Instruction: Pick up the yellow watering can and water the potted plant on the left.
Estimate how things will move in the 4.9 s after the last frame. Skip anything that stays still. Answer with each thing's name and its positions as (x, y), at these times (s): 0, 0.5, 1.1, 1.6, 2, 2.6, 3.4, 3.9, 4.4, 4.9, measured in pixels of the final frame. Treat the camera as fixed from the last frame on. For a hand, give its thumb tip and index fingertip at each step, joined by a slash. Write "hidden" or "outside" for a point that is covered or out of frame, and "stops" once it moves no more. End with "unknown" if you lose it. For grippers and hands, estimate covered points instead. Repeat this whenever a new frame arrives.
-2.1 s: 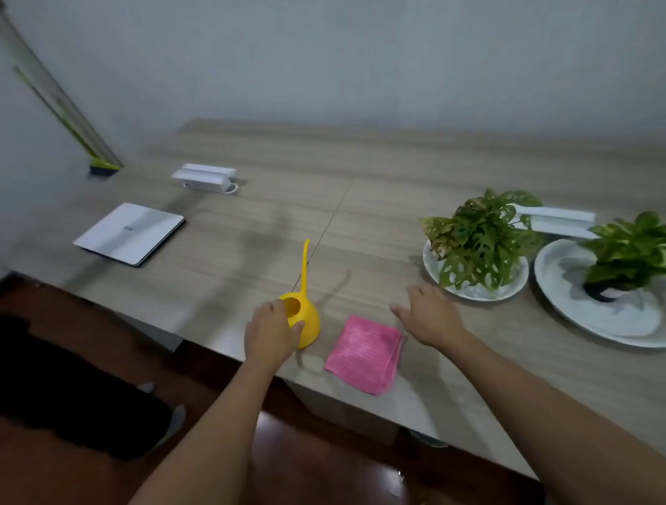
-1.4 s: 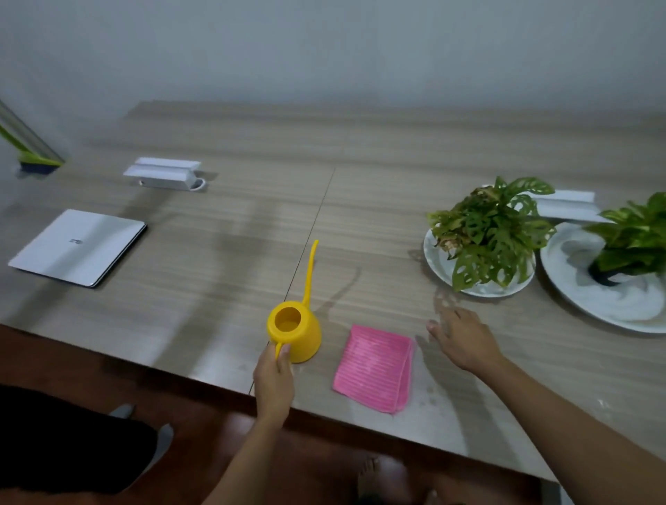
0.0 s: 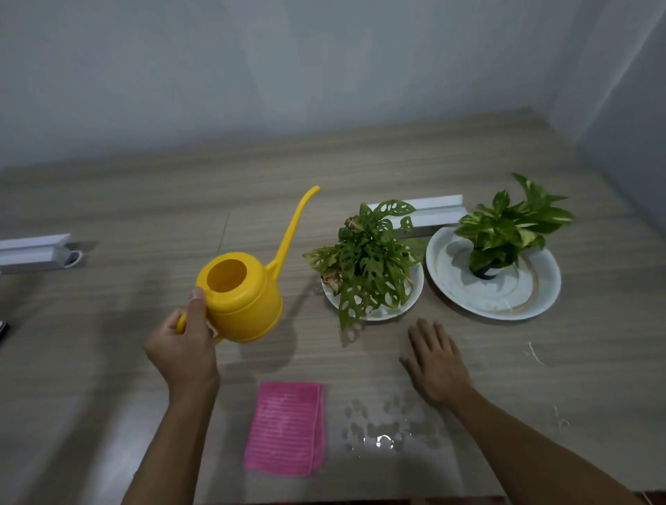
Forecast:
yellow watering can: (242, 298) (259, 292) (255, 296) (259, 291) (259, 281) (246, 290) (251, 272) (252, 280) (256, 263) (246, 284)
left hand: (199, 291)/(211, 329) (215, 276)/(215, 316) (217, 266)/(208, 307) (227, 256)/(213, 298) (226, 244)/(219, 284) (214, 250)/(202, 291) (219, 230)/(205, 273) (218, 236)/(211, 280) (223, 220)/(211, 266) (208, 241)/(198, 287)

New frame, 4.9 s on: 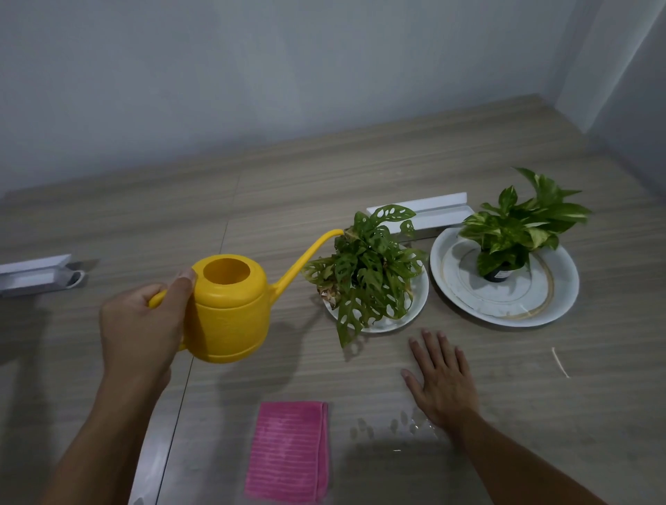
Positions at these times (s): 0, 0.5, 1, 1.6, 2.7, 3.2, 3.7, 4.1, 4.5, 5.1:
yellow watering can: (229, 309) (243, 292) (243, 310) (250, 295) (243, 299) (254, 301) (244, 299) (251, 306) (251, 295) (249, 302)
left hand: (184, 266)/(177, 316) (204, 250)/(190, 300) (205, 267)/(191, 317) (211, 254)/(198, 304) (202, 258)/(196, 304) (213, 260)/(203, 307) (203, 256)/(199, 301) (211, 263)/(202, 312) (211, 251)/(207, 295) (208, 259)/(203, 305)

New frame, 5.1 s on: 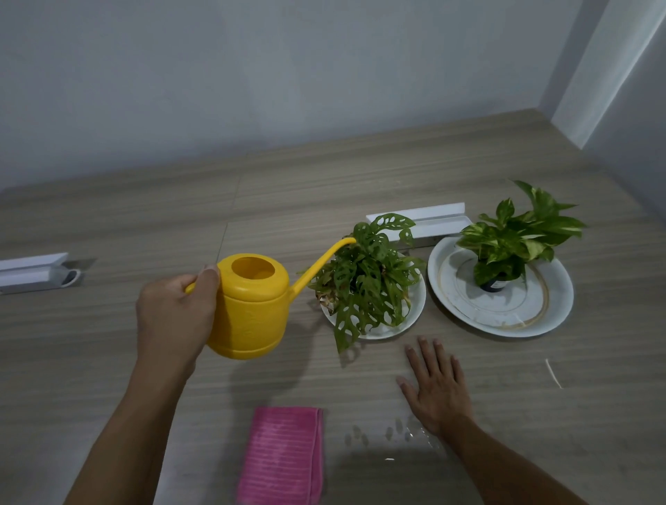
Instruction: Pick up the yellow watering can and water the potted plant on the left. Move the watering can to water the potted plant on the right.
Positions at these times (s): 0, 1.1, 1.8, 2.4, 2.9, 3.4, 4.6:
yellow watering can: (250, 306) (277, 322) (396, 299) (457, 296) (492, 286) (492, 278) (475, 279)
left hand: (211, 263)/(204, 308) (228, 292)/(227, 332) (350, 264)/(345, 306) (417, 260)/(412, 291) (454, 247)/(454, 286) (464, 229)/(455, 275) (454, 223)/(434, 265)
right hand: (403, 381)/(413, 350) (414, 379)/(421, 356) (519, 403)/(523, 378) (595, 369)/(592, 336) (600, 354)/(594, 327) (596, 354)/(589, 324) (590, 355)/(586, 330)

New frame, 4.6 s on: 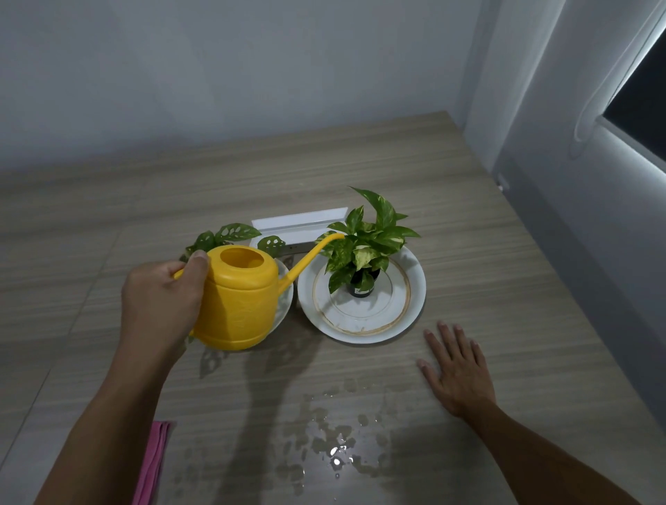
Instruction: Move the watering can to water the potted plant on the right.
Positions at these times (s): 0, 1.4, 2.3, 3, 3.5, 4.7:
yellow watering can: (238, 298) (252, 286) (249, 281) (237, 285) (253, 269) (252, 258)
left hand: (201, 244)/(196, 285) (216, 231)/(208, 283) (226, 215)/(222, 251) (212, 219)/(209, 257) (238, 200)/(230, 239) (238, 186)/(224, 206)

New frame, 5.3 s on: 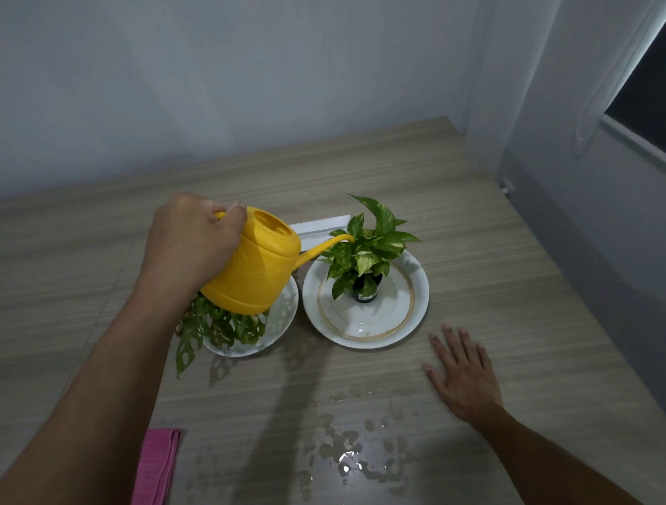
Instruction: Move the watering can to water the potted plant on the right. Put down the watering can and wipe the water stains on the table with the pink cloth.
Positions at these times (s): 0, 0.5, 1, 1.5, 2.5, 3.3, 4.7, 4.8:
yellow watering can: (254, 262) (265, 250) (271, 216) (272, 219) (239, 280) outside (14, 485) (14, 485)
left hand: (247, 193)/(234, 223) (270, 182)/(245, 213) (288, 145)/(250, 184) (292, 149)/(252, 187) (181, 255)/(184, 298) outside (151, 488)/(156, 447) (152, 486)/(156, 445)
right hand: (429, 365)/(437, 337) (429, 365)/(437, 335) (429, 366)/(437, 338) (429, 363)/(437, 339) (425, 366)/(437, 359) (228, 416)/(252, 397) (216, 411)/(231, 384) (216, 412)/(230, 382)

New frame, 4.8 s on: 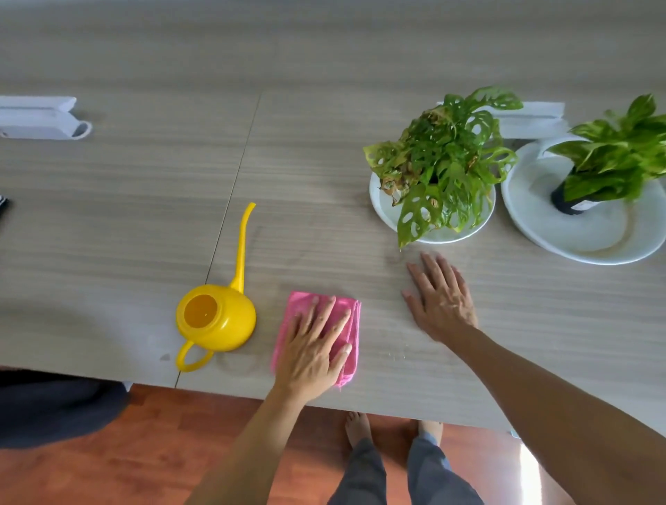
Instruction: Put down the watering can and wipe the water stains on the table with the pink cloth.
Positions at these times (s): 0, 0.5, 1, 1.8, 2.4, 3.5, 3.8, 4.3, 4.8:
pink folded cloth: (317, 338) (302, 345) (315, 360) (318, 318) (323, 358) (359, 353) (336, 282) (318, 279) (322, 285)
left hand: (343, 346)/(342, 311) (330, 344)/(318, 311) (345, 359)/(332, 324) (344, 319)/(332, 288) (354, 356)/(340, 320) (393, 355)/(382, 316) (367, 282)/(351, 254) (346, 278)/(330, 252) (350, 285)/(335, 256)
right hand: (408, 292)/(414, 267) (407, 288)/(415, 262) (408, 289)/(415, 262) (408, 289)/(416, 261) (409, 290)/(416, 263) (441, 288)/(449, 262) (446, 293)/(454, 266) stops

